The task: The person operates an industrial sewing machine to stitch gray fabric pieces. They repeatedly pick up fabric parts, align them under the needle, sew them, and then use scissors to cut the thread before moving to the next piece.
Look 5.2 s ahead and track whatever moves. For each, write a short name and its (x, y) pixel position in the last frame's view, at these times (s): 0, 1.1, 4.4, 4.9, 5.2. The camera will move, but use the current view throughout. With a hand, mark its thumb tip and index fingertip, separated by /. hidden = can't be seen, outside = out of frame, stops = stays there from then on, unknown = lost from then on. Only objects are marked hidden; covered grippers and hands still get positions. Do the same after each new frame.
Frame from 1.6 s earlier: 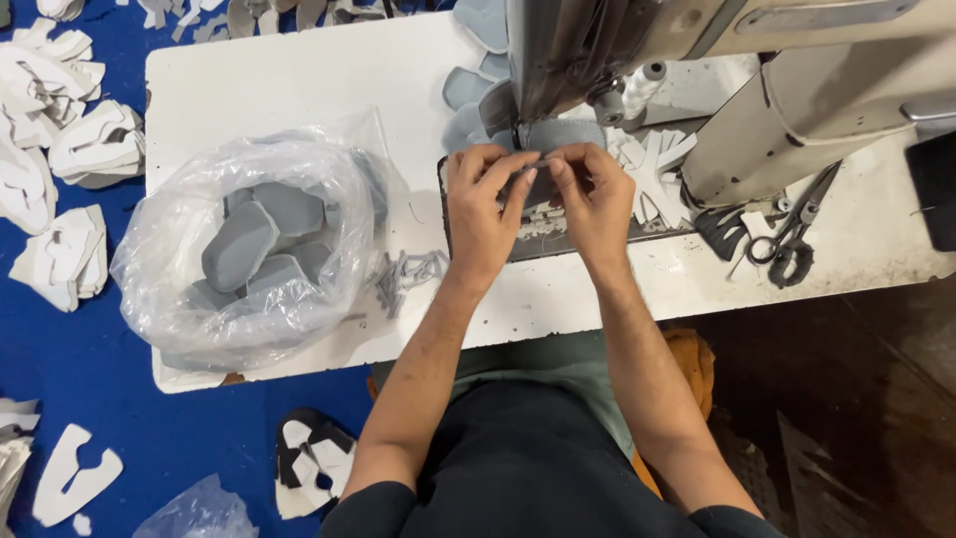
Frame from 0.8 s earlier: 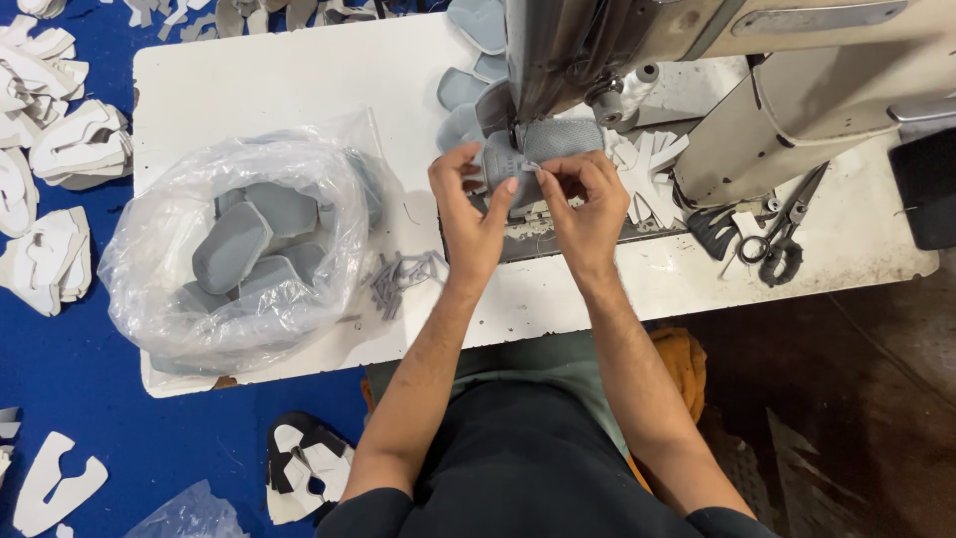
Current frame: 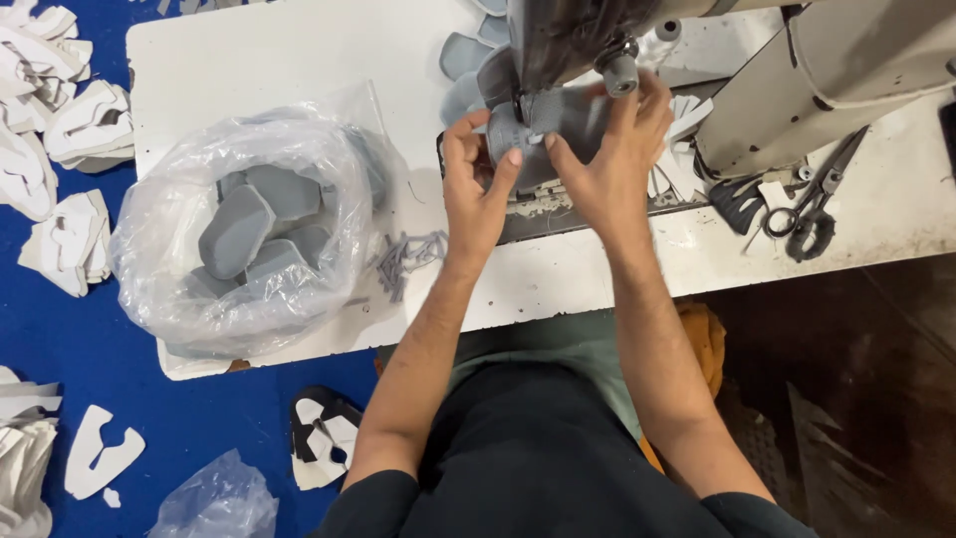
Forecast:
gray fabric shoe tongue with loop: (544, 130) (538, 130) (479, 130) stops
left hand: (518, 151)/(485, 115) (492, 132)/(472, 136) (478, 174)/(460, 121) (484, 194)/(474, 137) (468, 183)/(464, 136)
right hand: (557, 136)/(597, 101) (621, 123)/(637, 71) outside (477, 181)/(486, 127) (483, 255)/(477, 221)

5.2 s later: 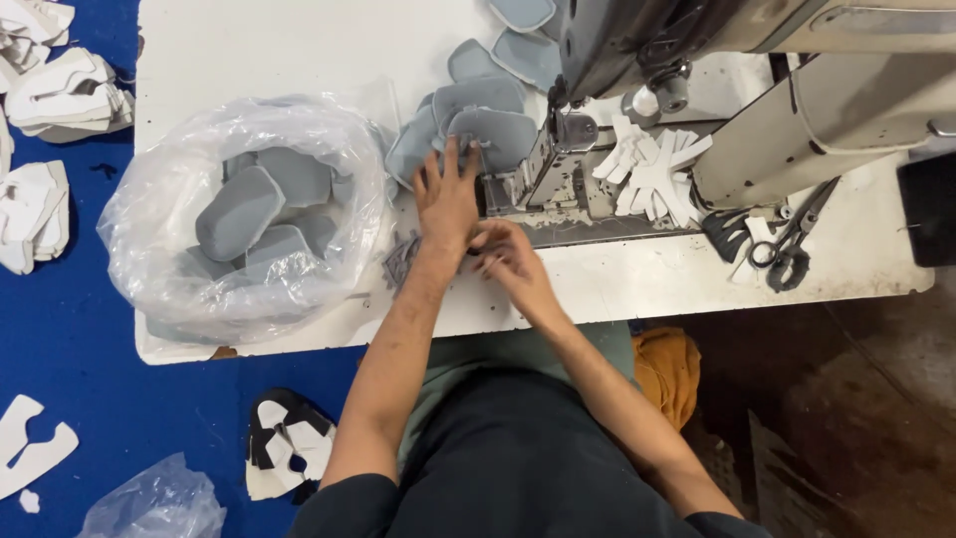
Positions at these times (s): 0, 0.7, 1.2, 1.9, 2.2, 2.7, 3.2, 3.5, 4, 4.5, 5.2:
left hand: (471, 192)/(472, 146) (489, 235)/(482, 202) (532, 285)/(535, 266) (522, 282)/(525, 267) (522, 287)/(529, 271) (519, 283)/(525, 272) (521, 286)/(526, 276) (519, 285)/(525, 274) (521, 286)/(526, 278) (522, 288)/(525, 278) (522, 182)/(547, 183)
right hand: (487, 261)/(484, 227) (560, 235)/(558, 209) (594, 109)/(593, 124) (650, 75)/(643, 76) (602, 108)/(591, 95) (627, 94)/(637, 74) (575, 122)/(579, 114) (602, 82)/(603, 89) (575, 122)/(587, 107) (652, 101)/(645, 98) (523, 292)/(531, 295)

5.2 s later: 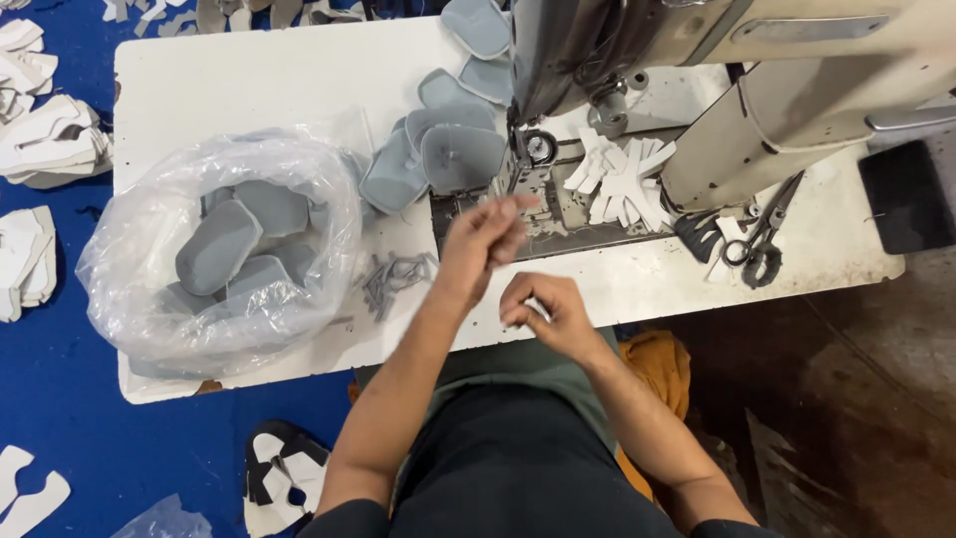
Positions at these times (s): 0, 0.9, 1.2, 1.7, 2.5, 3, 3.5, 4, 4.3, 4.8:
gray fabric shoe tongue with loop: (463, 157) (463, 157) (463, 157) (463, 157) (463, 157) (463, 157) (463, 157) (475, 151) (430, 181) (419, 220)
gray fabric shoe tongue: (444, 120) (444, 120) (444, 120) (444, 120) (444, 120) (444, 120) (444, 120) (444, 120) (384, 161) (366, 203)
gray fabric shoe tongue: (393, 173) (393, 173) (393, 173) (393, 173) (393, 173) (393, 173) (393, 173) (393, 173) (398, 164) (408, 148)
left hand: (498, 202)/(521, 201) (517, 248)/(521, 216) (543, 191)/(538, 188) (517, 231)/(523, 215) (516, 313)/(515, 311) (522, 313)/(518, 311) (520, 313)/(510, 290) (451, 164)/(426, 148) (413, 219)/(394, 218) (397, 251)/(378, 225)
right hand: (503, 308)/(512, 311) (554, 250)/(538, 247) (619, 197)/(615, 160) (528, 355)/(502, 350) (587, 162)/(592, 144) (569, 140)/(562, 128) (572, 109)/(564, 115) (539, 96)/(531, 83) (510, 238)/(513, 222) (519, 263)/(508, 270)

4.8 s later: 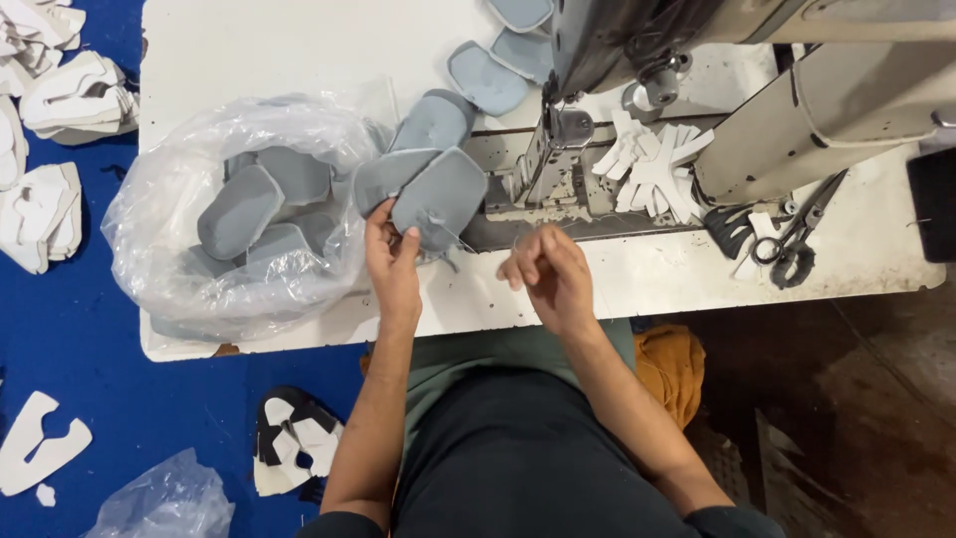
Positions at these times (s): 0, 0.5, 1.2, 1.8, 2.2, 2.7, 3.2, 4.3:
gray fabric shoe tongue with loop: (441, 199) (521, 208) (553, 132) (572, 137) (583, 156) (576, 154) (573, 140) (586, 140)
gray fabric shoe tongue: (388, 178) (483, 146) (503, 31) (534, 53) (540, 99) stops
gray fabric shoe tongue: (433, 123) (423, 147) (434, 131) (461, 109) (462, 134) stops
left hand: (417, 229)/(398, 201) (464, 215)/(451, 184) (493, 106)/(493, 76) (519, 125)/(522, 89) (540, 170)/(529, 124) (523, 200)/(517, 160) (527, 220)/(545, 178) (550, 170)/(557, 153)
right hand: (542, 246)/(530, 253) (652, 230)/(626, 238) (612, 125)/(622, 103) (616, 127)/(627, 108) (647, 146)/(648, 128) (672, 117)/(690, 89) (567, 168)/(582, 156) (567, 167)/(576, 159)

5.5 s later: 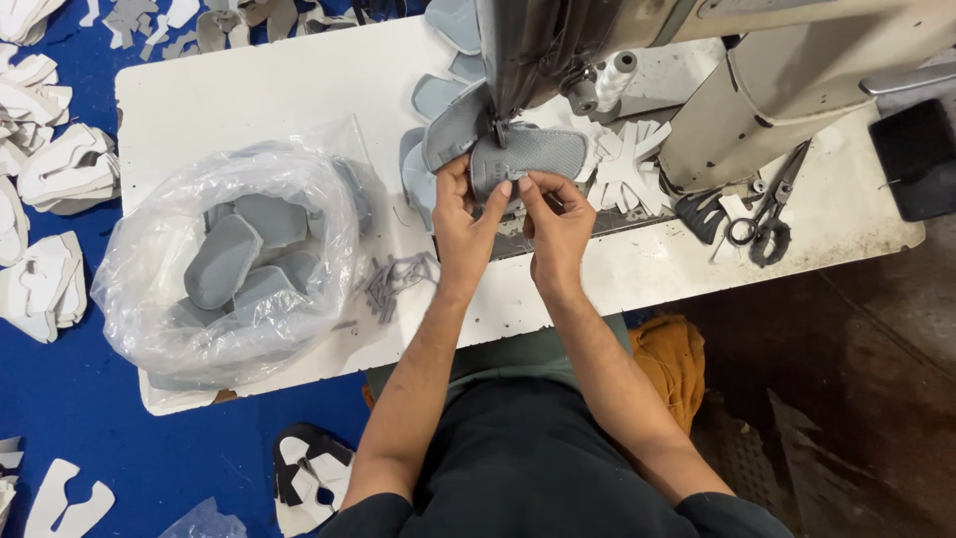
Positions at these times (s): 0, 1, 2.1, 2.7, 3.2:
gray fabric shoe tongue with loop: (527, 157) (532, 158) (507, 155) stops
left hand: (505, 187)/(476, 156) (515, 175)/(479, 158) (492, 146)/(465, 131) stops
right hand: (525, 182)/(527, 177) (551, 180)/(554, 187) (517, 151)/(530, 117) (534, 138)/(528, 119) (536, 136)/(526, 123)

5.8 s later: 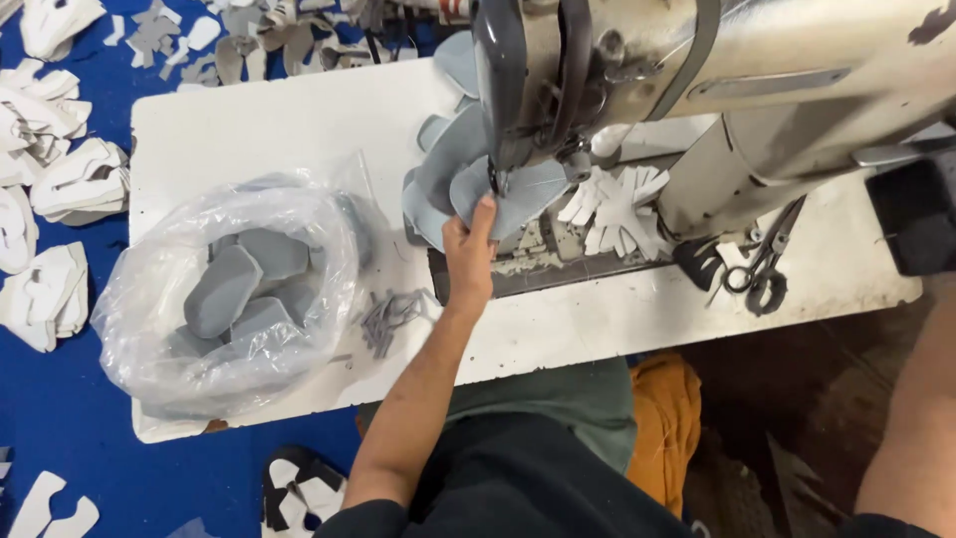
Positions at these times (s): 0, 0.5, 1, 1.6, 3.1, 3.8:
gray fabric shoe tongue with loop: (511, 196) (516, 179) (513, 174) (498, 191) (489, 312) (446, 297)
gray fabric shoe tongue: (450, 157) (450, 157) (450, 157) (448, 140) (421, 285) (388, 266)
gray fabric shoe tongue: (423, 211) (423, 211) (423, 211) hidden (438, 233) (435, 225)
left hand: (484, 203)/(486, 237) (498, 184)/(489, 225) (489, 192)/(481, 237) (487, 210)/(489, 236) (459, 320)/(464, 303) (422, 305)/(424, 290)

